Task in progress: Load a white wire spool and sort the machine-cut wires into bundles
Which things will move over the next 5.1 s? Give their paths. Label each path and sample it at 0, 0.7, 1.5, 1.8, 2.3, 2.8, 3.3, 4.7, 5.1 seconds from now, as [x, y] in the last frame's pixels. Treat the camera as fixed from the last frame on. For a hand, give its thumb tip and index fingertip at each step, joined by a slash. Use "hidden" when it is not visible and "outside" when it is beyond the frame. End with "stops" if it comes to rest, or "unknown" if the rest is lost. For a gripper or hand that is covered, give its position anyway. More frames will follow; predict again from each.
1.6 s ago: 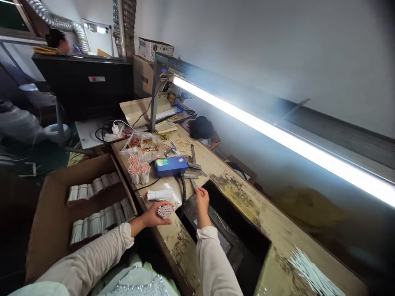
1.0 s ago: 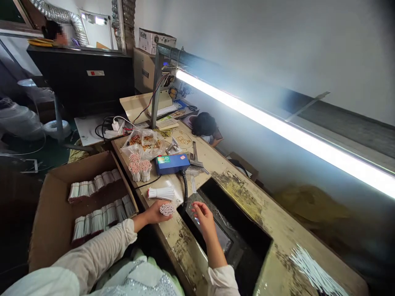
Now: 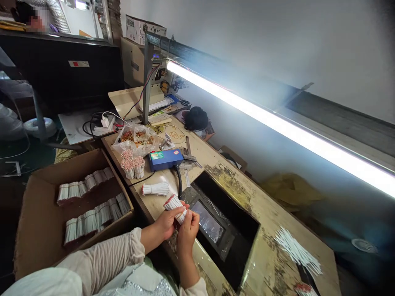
banded bundle of white wires with stripped tips: [177, 209] [212, 227] [208, 223] [209, 223] [209, 223] [204, 229] [174, 215] [170, 208] [179, 210]
left hand: [185, 208]/[184, 204] [166, 214]/[166, 213] [165, 214]/[165, 213] [165, 214]/[165, 213] [165, 215]/[165, 213] [173, 224]/[175, 213] [180, 231]/[184, 223] [179, 209]/[179, 208] [189, 209]/[188, 209]
right hand: [189, 213]/[185, 215] [217, 222]/[218, 225] [216, 220]/[218, 222] [216, 220]/[218, 221] [218, 220]/[220, 222] [215, 222]/[214, 228] [178, 213]/[168, 219] [186, 217]/[184, 213] [191, 216]/[187, 214]

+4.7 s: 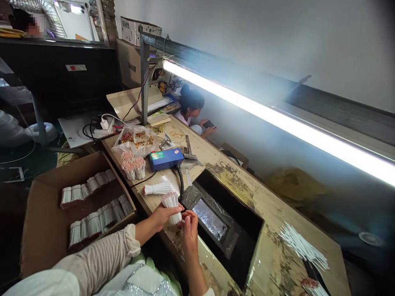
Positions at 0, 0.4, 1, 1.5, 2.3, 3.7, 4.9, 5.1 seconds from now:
banded bundle of white wires with stripped tips: [172, 208] [181, 209] [205, 212] [204, 212] [205, 212] [180, 215] [179, 218] [183, 236]
left hand: [181, 209]/[181, 207] [191, 209]/[190, 208] [167, 212]/[167, 210] [167, 212]/[167, 211] [167, 212]/[167, 212] [187, 215]/[190, 213] [188, 240]/[186, 209] [196, 263]/[199, 231]
right hand: [188, 217]/[186, 212] [193, 215]/[190, 214] [211, 209]/[212, 214] [210, 209]/[212, 211] [210, 209]/[213, 211] [194, 222]/[190, 218] [163, 234]/[170, 213] [164, 248]/[166, 228]

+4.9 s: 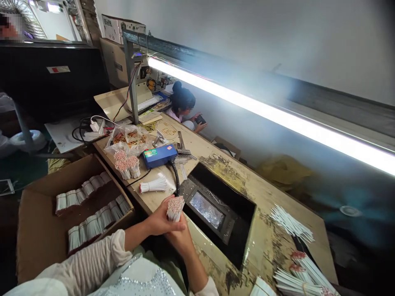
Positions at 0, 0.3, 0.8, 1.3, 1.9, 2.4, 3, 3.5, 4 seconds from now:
banded bundle of white wires with stripped tips: [175, 210] [179, 225] [184, 227] [173, 215] [166, 208] [174, 217] [186, 222] [186, 224] [187, 221]
left hand: [184, 229]/[181, 201] [192, 247]/[193, 218] [200, 256]/[191, 227] unknown
right hand: [161, 226]/[166, 206] [162, 239]/[163, 220] [164, 245]/[165, 222] [173, 233]/[165, 231] [171, 222]/[172, 212] [173, 232]/[167, 226] [170, 241]/[168, 221] [169, 242]/[162, 224] [171, 244]/[173, 246]

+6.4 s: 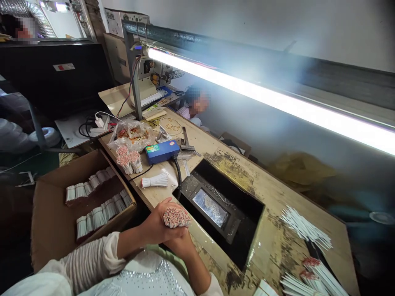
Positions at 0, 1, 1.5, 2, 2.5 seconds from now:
banded bundle of white wires with stripped tips: [176, 217] [172, 217] [175, 215] [170, 216] [167, 211]
left hand: [189, 233]/[188, 223] [185, 226]/[182, 221] [189, 227]/[180, 224] [181, 230]/[171, 226] [178, 224]/[175, 216]
right hand: [158, 232]/[158, 220] [187, 218]/[182, 214] [188, 217]/[186, 215] [183, 219]/[182, 215] [177, 212]/[175, 206]

